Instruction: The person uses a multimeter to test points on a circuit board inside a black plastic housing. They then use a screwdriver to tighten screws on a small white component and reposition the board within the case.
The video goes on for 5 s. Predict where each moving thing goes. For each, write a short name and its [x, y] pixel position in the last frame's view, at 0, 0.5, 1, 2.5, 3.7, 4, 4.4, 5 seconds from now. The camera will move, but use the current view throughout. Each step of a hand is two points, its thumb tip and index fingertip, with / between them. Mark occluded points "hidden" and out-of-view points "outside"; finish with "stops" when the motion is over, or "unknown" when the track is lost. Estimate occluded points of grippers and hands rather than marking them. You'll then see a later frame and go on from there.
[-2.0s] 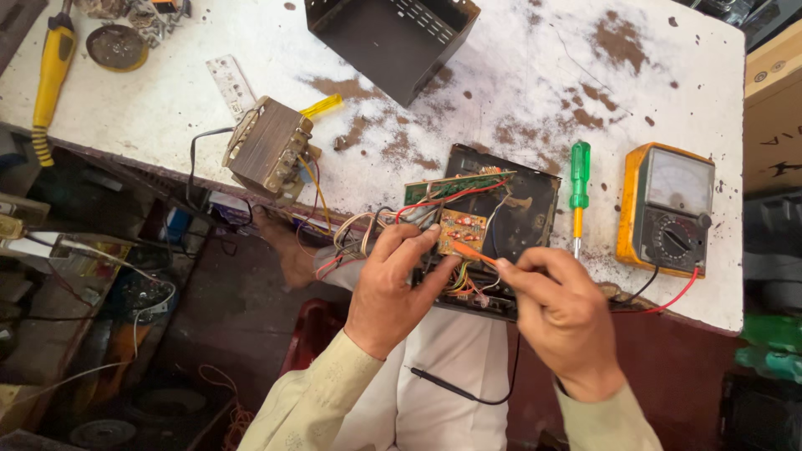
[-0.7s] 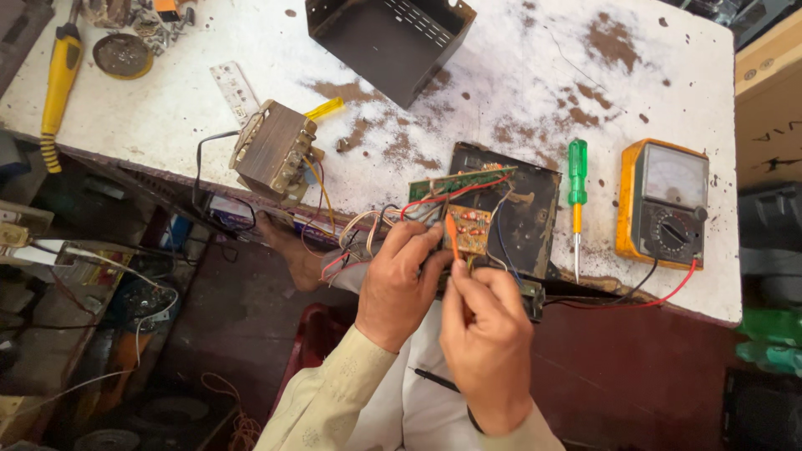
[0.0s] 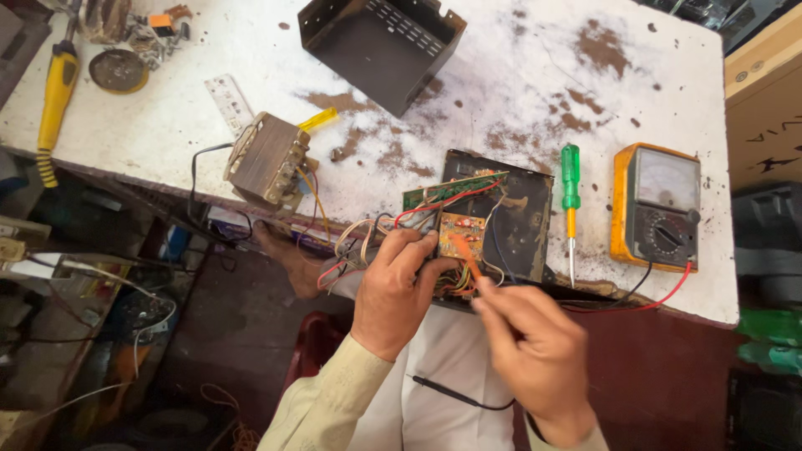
orange toothbrush: [475, 271] [485, 262] [465, 278] [449, 283] [441, 283] [455, 282] [498, 269] [505, 275]
right hand: [482, 302]/[487, 286] [512, 283]/[503, 267] [477, 305]/[478, 288] [454, 278]/[453, 253] [454, 285]/[453, 252] [455, 274]/[462, 247] [504, 286]/[506, 264] [511, 288]/[517, 271]

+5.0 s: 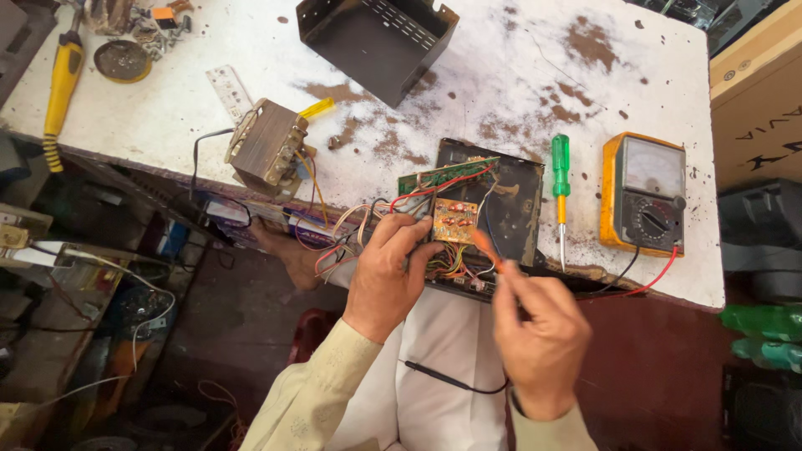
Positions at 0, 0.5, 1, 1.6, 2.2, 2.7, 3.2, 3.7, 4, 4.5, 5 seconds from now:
orange toothbrush: [499, 264] [534, 252] [487, 257] [510, 246] [483, 253] [469, 210] [482, 197] [476, 198] [472, 207] [475, 199] [511, 204]
right hand: [504, 276]/[510, 259] [544, 265]/[549, 257] [491, 273]/[495, 268] [516, 265]/[520, 254] [487, 272]/[491, 263] [485, 219]/[480, 206] [505, 196]/[489, 189] [499, 199]/[488, 191] [515, 206]/[491, 202] [512, 190]/[500, 191] [532, 204]/[521, 199]

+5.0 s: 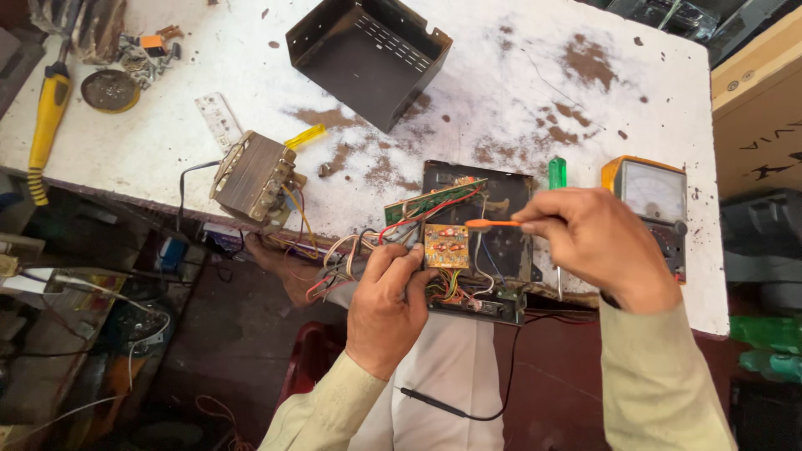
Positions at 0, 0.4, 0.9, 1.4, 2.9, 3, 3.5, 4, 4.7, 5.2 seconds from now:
orange toothbrush: [509, 224] [510, 241] [495, 282] [470, 259] [591, 341] [581, 322] [590, 222] [572, 225] stops
left hand: [427, 270]/[420, 251] [424, 269]/[420, 248] [426, 268]/[420, 249] [422, 268]/[418, 247] [419, 294]/[417, 266] [416, 292]/[414, 264] [407, 288]/[406, 250] outside [473, 344]/[471, 355] [413, 304]/[395, 275]
right hand: [530, 224]/[519, 218] [528, 254]/[524, 245] [507, 293]/[507, 283] [509, 267]/[490, 259] [597, 364]/[602, 356] [584, 345]/[593, 334] [588, 230]/[599, 222] [551, 356]/[538, 336] [583, 353]/[584, 343] [502, 312]/[510, 283]

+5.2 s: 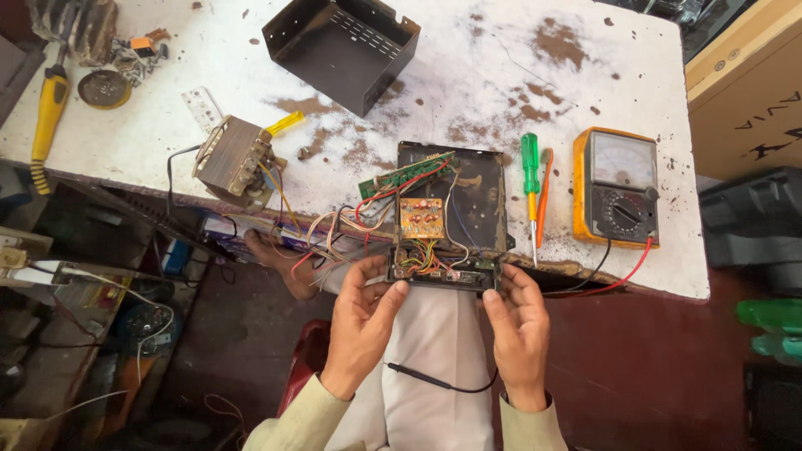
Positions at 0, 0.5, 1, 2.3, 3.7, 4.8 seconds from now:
black chassis with circuit boards: [449, 218] [452, 223] [455, 218] [457, 207] [478, 195] [469, 166]
left hand: [403, 288]/[385, 261] [402, 295]/[390, 281] [412, 281]/[398, 249] [437, 284]/[408, 224] [457, 270]/[440, 241] [482, 197]/[502, 106]
right hand: [491, 292]/[499, 265] [512, 294]/[513, 280] [496, 295]/[517, 262] [508, 276]/[530, 238] [540, 248]/[566, 199] [467, 218]/[505, 158]

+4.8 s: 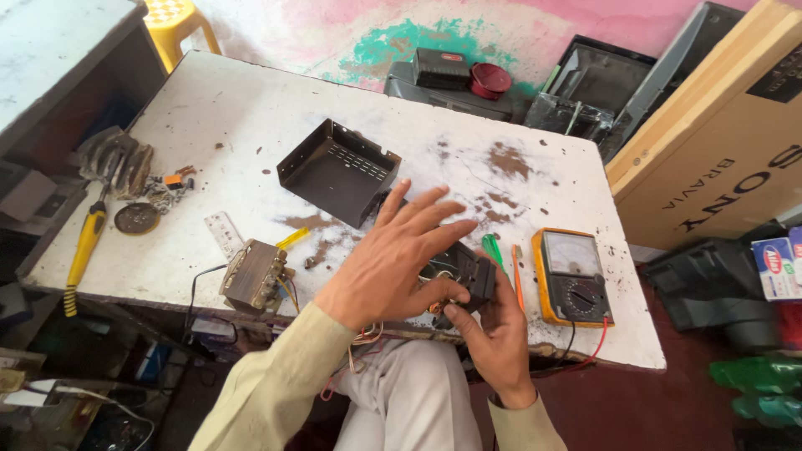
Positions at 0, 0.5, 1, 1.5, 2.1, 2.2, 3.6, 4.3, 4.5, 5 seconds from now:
black chassis with circuit boards: [449, 266] [440, 259] [445, 255] [468, 244] [444, 257] [441, 258] [430, 268] stops
left hand: [462, 292]/[471, 221] [466, 297]/[471, 228] [494, 290]/[502, 239] [518, 281]/[514, 231] [490, 293]/[493, 241] [486, 293]/[491, 241] [489, 317]/[485, 254] stops
right hand: [450, 308]/[477, 253] [457, 299]/[475, 251] [493, 314]/[519, 289] [363, 268]/[363, 252] [331, 267]/[331, 266] [330, 294]/[333, 286] [530, 284]/[526, 268] [495, 283]/[490, 271] [497, 276]/[494, 267] [494, 275]/[489, 263]

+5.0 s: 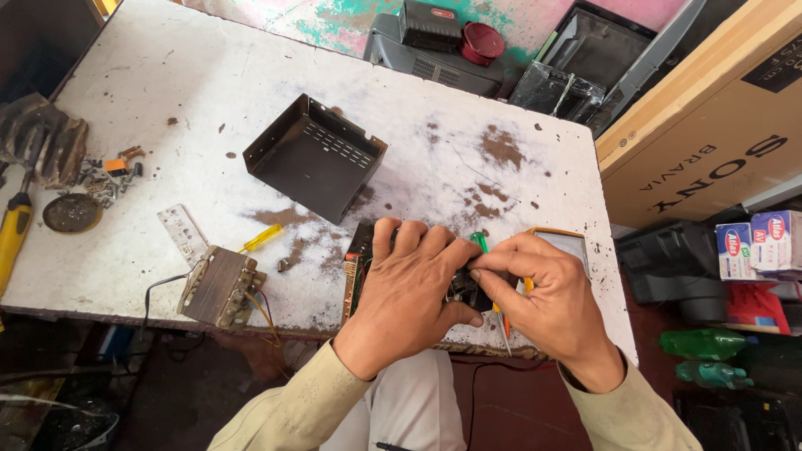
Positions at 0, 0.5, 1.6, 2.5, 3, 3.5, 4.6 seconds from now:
green-handled screwdriver: [491, 281] [491, 281] [491, 281] [491, 281] [491, 257] [598, 250] [556, 257]
right hand: [483, 277]/[477, 265] [484, 282]/[480, 272] [475, 279]/[481, 272] [518, 230]/[517, 223] [490, 262]/[498, 259] [590, 251]/[725, 206] [534, 257]/[669, 218]

